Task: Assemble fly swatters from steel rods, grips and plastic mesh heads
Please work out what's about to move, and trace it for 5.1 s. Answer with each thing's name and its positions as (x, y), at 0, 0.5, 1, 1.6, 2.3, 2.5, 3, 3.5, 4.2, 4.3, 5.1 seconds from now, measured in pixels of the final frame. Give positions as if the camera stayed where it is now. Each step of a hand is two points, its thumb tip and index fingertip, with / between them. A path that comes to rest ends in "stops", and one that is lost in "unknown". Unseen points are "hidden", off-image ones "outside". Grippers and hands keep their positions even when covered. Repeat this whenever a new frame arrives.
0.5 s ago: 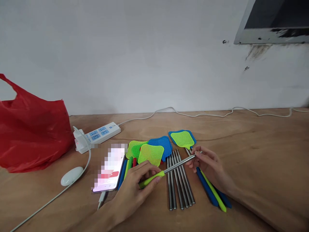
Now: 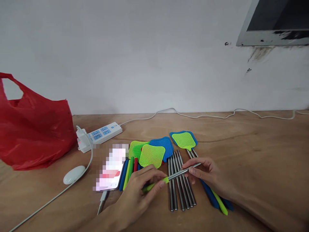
lime-green plastic grip: (156, 185) (219, 207) (234, 202) (233, 205) (232, 205) (233, 206) (236, 209) (238, 210) (240, 214) (238, 213) (234, 211)
steel telescopic rod: (183, 172) (205, 162) (206, 163) (206, 165) (202, 170) (203, 171) (203, 173) (205, 173) (202, 180) (201, 181) (198, 186)
lime-green mesh head: (152, 156) (153, 156) (155, 161) (156, 163) (156, 164) (156, 164) (157, 165) (157, 163) (153, 162) (152, 162) (156, 160)
left hand: (164, 180)/(168, 182) (154, 170)/(154, 160) (156, 178)/(158, 162) (160, 178)/(156, 157) (157, 180)/(155, 153) (156, 183)/(156, 154) (157, 182)/(154, 154) (159, 179)/(153, 153) (158, 171)/(150, 151) (159, 174)/(149, 149) (152, 164)/(151, 150)
right hand: (189, 167)/(184, 167) (199, 145)/(197, 156) (196, 148)/(194, 159) (200, 155)/(191, 159) (198, 165)/(187, 162) (197, 164)/(186, 162) (196, 163)/(184, 159) (196, 160)/(190, 156) (190, 168)/(194, 166) (187, 172)/(191, 168) (186, 180)/(178, 181)

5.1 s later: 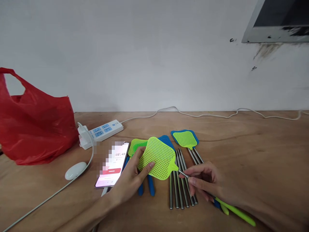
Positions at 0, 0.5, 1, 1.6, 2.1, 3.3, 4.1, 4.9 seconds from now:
lime-green plastic grip: (236, 211) (237, 210) (237, 210) (236, 211) (242, 219) (198, 204) hidden hidden
steel telescopic rod: (198, 185) (200, 185) (199, 184) (200, 188) (202, 192) (198, 164) (177, 180) (182, 175)
lime-green mesh head: (157, 158) (158, 160) (157, 159) (160, 163) (162, 163) (198, 130) (212, 157) (221, 149)
left hand: (153, 162)/(152, 148) (153, 164)/(151, 150) (153, 163)/(150, 150) (156, 167)/(153, 153) (155, 166)/(153, 149) (159, 172)/(158, 179) (172, 192)/(166, 201) (172, 187)/(162, 200)
right hand: (187, 179)/(179, 179) (185, 175)/(187, 179) (184, 177)/(186, 177) (183, 183)/(186, 182) (183, 185)/(187, 183) (196, 148)/(197, 155) (186, 172)/(183, 171) (198, 161)/(194, 162)

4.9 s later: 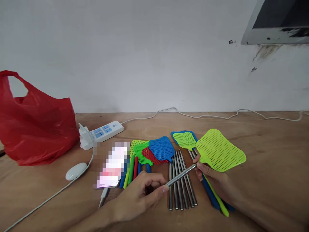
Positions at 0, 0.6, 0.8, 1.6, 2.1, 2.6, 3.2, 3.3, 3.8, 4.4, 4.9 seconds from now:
lime-green plastic grip: hidden (154, 181) (153, 176) (154, 175) (179, 190) (231, 199) (235, 209) stops
steel telescopic rod: (181, 175) (184, 164) (182, 161) (177, 161) (197, 161) (203, 163) (204, 168) (204, 168) hidden hidden hidden
lime-green mesh head: (220, 150) (219, 144) (216, 143) (210, 146) (218, 133) (185, 137) (187, 141) stops
green plastic grip: (131, 171) (131, 171) (131, 171) (131, 171) (131, 171) (131, 171) hidden hidden hidden (149, 182) (154, 176)
left hand: (172, 188)/(162, 201) (165, 179)/(167, 181) (163, 174)/(162, 184) (161, 173)/(164, 175) (167, 186)/(172, 184) (159, 177)/(158, 187) (129, 156)/(136, 151) (130, 157)/(136, 154) (134, 156)/(140, 153) (157, 174)/(159, 170) (162, 176)/(163, 171)
right hand: (197, 162)/(194, 163) (210, 146)/(200, 151) (206, 147)/(204, 153) (198, 152)/(195, 162) (203, 150)/(197, 155) (194, 150)/(196, 155) (194, 155)/(195, 155) (194, 155)/(195, 156) (194, 154)/(194, 157) (191, 168)/(188, 170) (189, 176)/(190, 179)

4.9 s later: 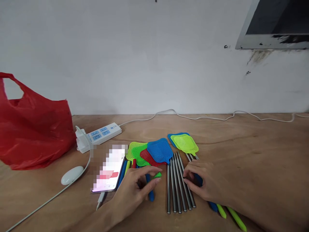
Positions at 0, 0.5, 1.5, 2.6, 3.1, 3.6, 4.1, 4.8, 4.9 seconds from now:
green plastic grip: (152, 179) (149, 180) (152, 180) (153, 181) (154, 183) (152, 180) (155, 186) stops
steel telescopic rod: (187, 182) (193, 188) (192, 157) (188, 170) (188, 171) (182, 166) (181, 174) stops
left hand: (160, 178)/(162, 173) (157, 175)/(158, 179) (159, 180)/(163, 177) (160, 181)/(157, 190) (160, 184)/(159, 192) (159, 180)/(158, 189) (161, 185)/(161, 193) (161, 186)/(159, 195) (162, 187)/(159, 196)
right hand: (187, 178)/(188, 181) (191, 181)/(188, 181) (194, 155)/(189, 151) (198, 156)/(197, 171) (197, 163)/(199, 168) (199, 153)/(197, 158) (189, 168)/(181, 171) (191, 166)/(184, 169) (190, 169)/(182, 171)

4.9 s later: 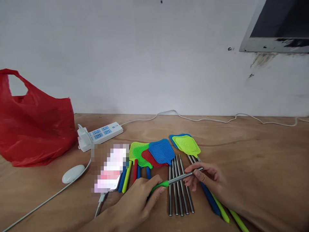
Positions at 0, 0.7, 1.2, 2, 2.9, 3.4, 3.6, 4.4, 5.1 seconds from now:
green plastic grip: (158, 187) (161, 185) (204, 205) (199, 213) (199, 216) (199, 216) (199, 216) (211, 213) (233, 219)
steel telescopic rod: (185, 175) (188, 172) (206, 167) (197, 172) (196, 174) (195, 174) (196, 174) (201, 170) (194, 191)
green mesh head: (140, 154) (140, 154) (140, 154) (140, 156) (143, 158) (144, 158) (145, 159) (147, 153) (160, 159)
left hand: (163, 188)/(160, 198) (166, 188)/(166, 195) (154, 173)/(155, 167) (145, 163)/(143, 151) (143, 168)/(145, 151) (149, 168)/(147, 150) (151, 167)/(147, 150) (148, 164)/(146, 144) (161, 172)/(154, 156)
right hand: (193, 170)/(185, 173) (196, 166)/(189, 171) (205, 149)/(203, 160) (194, 158)/(191, 167) (192, 159)/(189, 168) (191, 159)/(189, 168) (191, 159)/(189, 168) (196, 154)/(194, 164) (186, 185)/(185, 187)

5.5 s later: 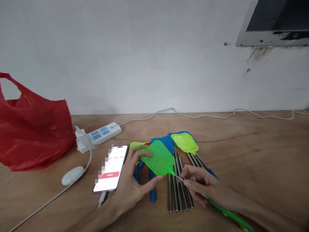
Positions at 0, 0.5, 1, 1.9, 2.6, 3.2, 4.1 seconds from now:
green plastic grip: (231, 215) (230, 213) (234, 218) (169, 204) hidden hidden hidden
steel telescopic rod: (192, 188) (192, 184) (195, 189) (187, 169) (178, 185) (180, 174) (179, 175)
green mesh head: (157, 157) (156, 158) (158, 162) (203, 142) (213, 162) (219, 148) (213, 151)
left hand: (159, 172)/(152, 157) (152, 160)/(150, 145) (155, 166)/(151, 146) (155, 162)/(158, 173) (171, 195)/(166, 204) (168, 189)/(162, 200) (170, 188)/(162, 199)
right hand: (183, 180)/(183, 183) (182, 177)/(186, 180) (182, 179)/(186, 182) (192, 156)/(188, 160) (184, 177)/(182, 180) (192, 161)/(190, 165) (194, 157)/(188, 166)

